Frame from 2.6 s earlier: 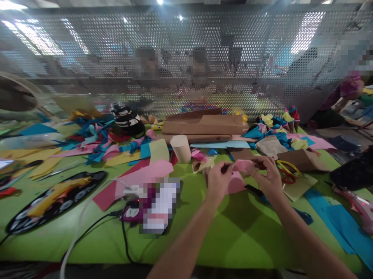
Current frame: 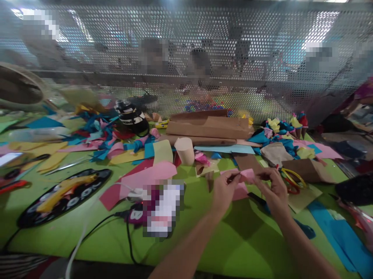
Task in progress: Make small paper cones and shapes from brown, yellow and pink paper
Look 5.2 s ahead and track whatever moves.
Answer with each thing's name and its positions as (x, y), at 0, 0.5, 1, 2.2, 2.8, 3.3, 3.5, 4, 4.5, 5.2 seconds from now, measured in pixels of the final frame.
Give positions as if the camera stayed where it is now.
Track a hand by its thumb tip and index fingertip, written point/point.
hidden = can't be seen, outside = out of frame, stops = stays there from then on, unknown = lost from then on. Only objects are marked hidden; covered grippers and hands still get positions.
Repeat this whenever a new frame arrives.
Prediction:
small folded pink paper: (247, 175) (250, 177) (249, 179) (248, 178) (247, 180) (246, 179) (245, 175) (245, 175) (251, 178) (253, 184)
left hand: (240, 176)/(243, 174) (244, 179)/(246, 176) (245, 180)/(247, 179) (242, 179)/(246, 176) (243, 180)/(246, 179) (242, 180)/(245, 179) (238, 175)/(239, 173) (239, 175)/(240, 175) (245, 177)/(243, 179) (248, 180)/(244, 183)
right hand: (256, 177)/(258, 175) (249, 179)/(251, 170) (250, 178)/(254, 173) (247, 179)/(247, 173) (249, 178)/(249, 178) (249, 178)/(250, 172) (252, 177)/(253, 169) (248, 179)/(247, 173) (254, 178)/(252, 167) (253, 180)/(251, 178)

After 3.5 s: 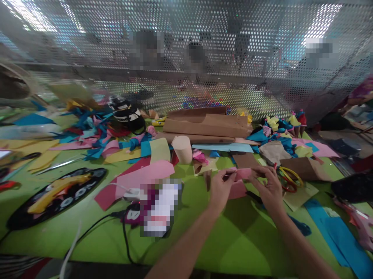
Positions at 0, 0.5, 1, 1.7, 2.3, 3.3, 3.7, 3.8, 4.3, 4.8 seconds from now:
small folded pink paper: (244, 174) (243, 174) (249, 178) (251, 183) (247, 180) (242, 176) stops
left hand: (236, 174)/(237, 172) (237, 174)/(239, 174) (243, 176)/(241, 178) (247, 180)/(242, 182) (245, 176)/(241, 176) (240, 177)/(245, 174) (243, 178)/(247, 177) stops
right hand: (251, 176)/(252, 168) (247, 178)/(246, 172) (252, 177)/(251, 166) (251, 179)/(250, 177) (252, 178)/(248, 175) (245, 179)/(242, 175) (247, 178)/(246, 179) stops

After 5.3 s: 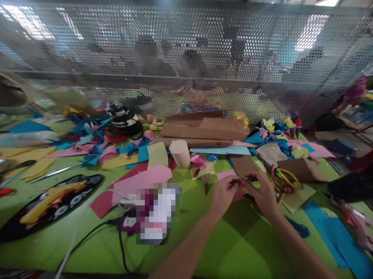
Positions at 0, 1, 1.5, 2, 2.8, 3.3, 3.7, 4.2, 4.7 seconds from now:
left hand: (239, 184)/(244, 180) (234, 174)/(235, 175) (236, 175)/(237, 178) (237, 178)/(238, 180) (232, 173)/(233, 176) (232, 173)/(233, 176) (233, 173)/(234, 177) (235, 175)/(236, 177) (236, 177)/(237, 179)

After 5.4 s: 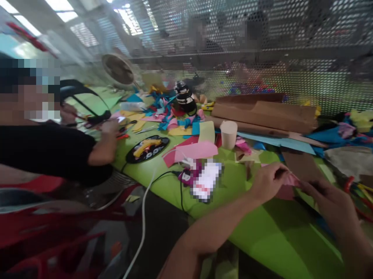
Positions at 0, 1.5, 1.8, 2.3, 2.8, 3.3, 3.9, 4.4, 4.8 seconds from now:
small folded pink paper: (291, 178) (300, 177) (296, 179) (294, 180) (292, 181) (295, 184) (293, 179) (296, 183) (297, 187)
left hand: (292, 175)/(292, 174) (295, 173)/(299, 180) (300, 177)/(302, 180) (296, 180)/(298, 180) (294, 182)/(296, 183) (292, 181)/(294, 181) (294, 177)/(293, 182) (294, 182)/(295, 188) (291, 185)/(293, 191)
right hand: (300, 184)/(300, 185) (309, 180)/(305, 181) (302, 181)/(300, 185) (300, 181)/(299, 184) (300, 181)/(299, 182) (302, 180)/(301, 182) (299, 181)/(299, 185) (302, 180)/(301, 182) (303, 181)/(302, 183)

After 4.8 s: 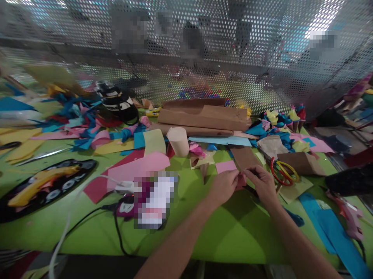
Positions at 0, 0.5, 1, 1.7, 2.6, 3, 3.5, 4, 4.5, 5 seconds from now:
small folded pink paper: (242, 177) (243, 176) (238, 169) (244, 172) (242, 174) (241, 172) (240, 172) (240, 170) (242, 173) (243, 176)
left hand: (238, 177)/(241, 182) (243, 176)/(242, 180) (238, 167)/(237, 167) (240, 173)/(240, 177) (236, 169)/(237, 172) (237, 169)/(237, 172) (239, 171)/(238, 172) (237, 169)/(236, 167) (235, 169)/(237, 172) (236, 168)/(236, 174)

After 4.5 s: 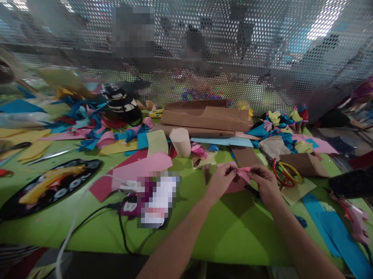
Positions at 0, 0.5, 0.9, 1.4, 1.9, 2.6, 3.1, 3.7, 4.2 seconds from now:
right hand: (248, 173)/(248, 170) (248, 175)/(248, 173) (248, 173)/(245, 168) (244, 173)/(244, 173) (245, 173)/(245, 173) (247, 173)/(247, 175) (249, 170)/(249, 173) (252, 168)/(253, 175) (249, 170)/(251, 177)

